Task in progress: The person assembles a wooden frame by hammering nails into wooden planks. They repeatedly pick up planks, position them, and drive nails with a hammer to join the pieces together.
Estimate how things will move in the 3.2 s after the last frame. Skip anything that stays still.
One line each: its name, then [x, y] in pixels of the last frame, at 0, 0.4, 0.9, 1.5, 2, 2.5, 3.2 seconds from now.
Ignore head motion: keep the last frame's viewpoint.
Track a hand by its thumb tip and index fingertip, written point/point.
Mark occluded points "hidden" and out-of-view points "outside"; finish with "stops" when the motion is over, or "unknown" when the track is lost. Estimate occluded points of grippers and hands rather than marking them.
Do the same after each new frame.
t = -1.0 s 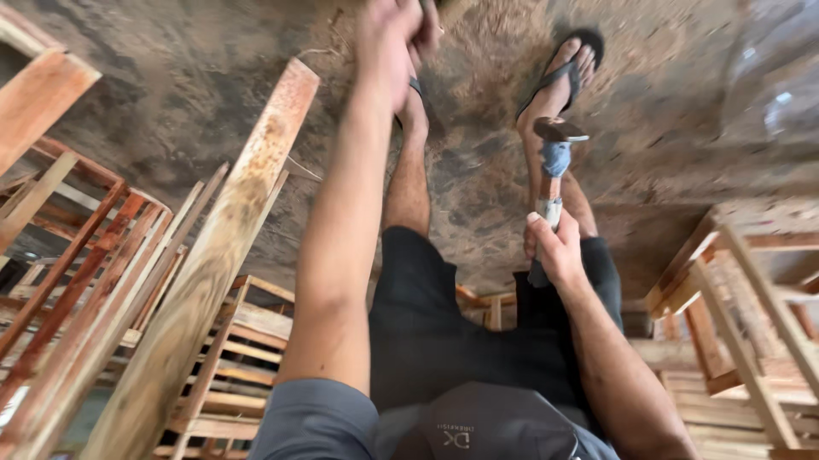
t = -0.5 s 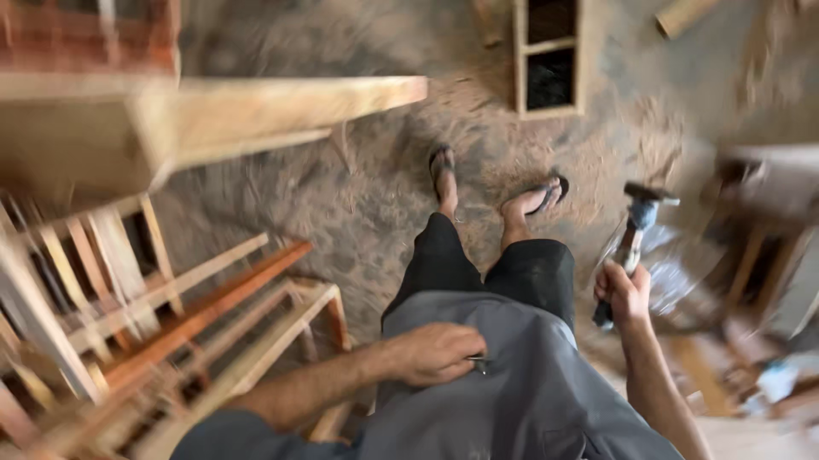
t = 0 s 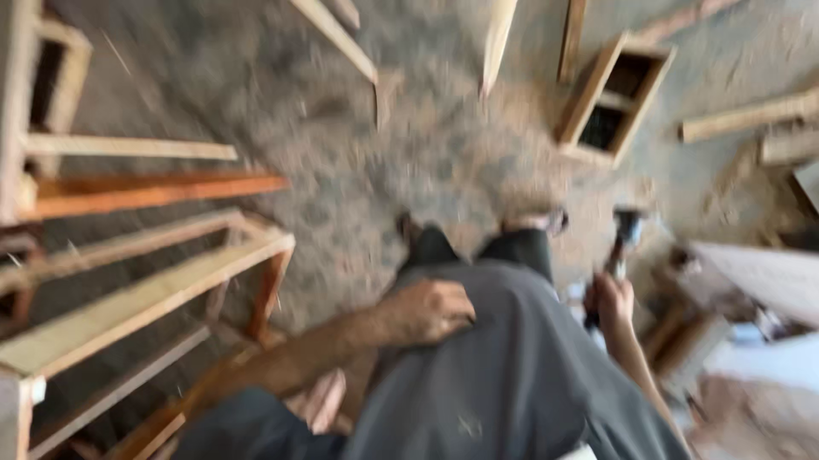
hammer with wrapped handle: [617, 262] [551, 257] [487, 174] [357, 137] [329, 146] [259, 79] outside
bunch of metal nails: [453, 297] [362, 279] [280, 142] outside outside outside outside
left hand: [467, 329]/[472, 322] [361, 285]/[371, 282] [261, 125]/[271, 119] outside outside outside outside
right hand: [598, 273]/[596, 282] [538, 266]/[540, 276] [476, 189]/[481, 196] [333, 163]/[337, 176] [299, 174]/[307, 179] [211, 115]/[246, 120] outside/[206, 31]

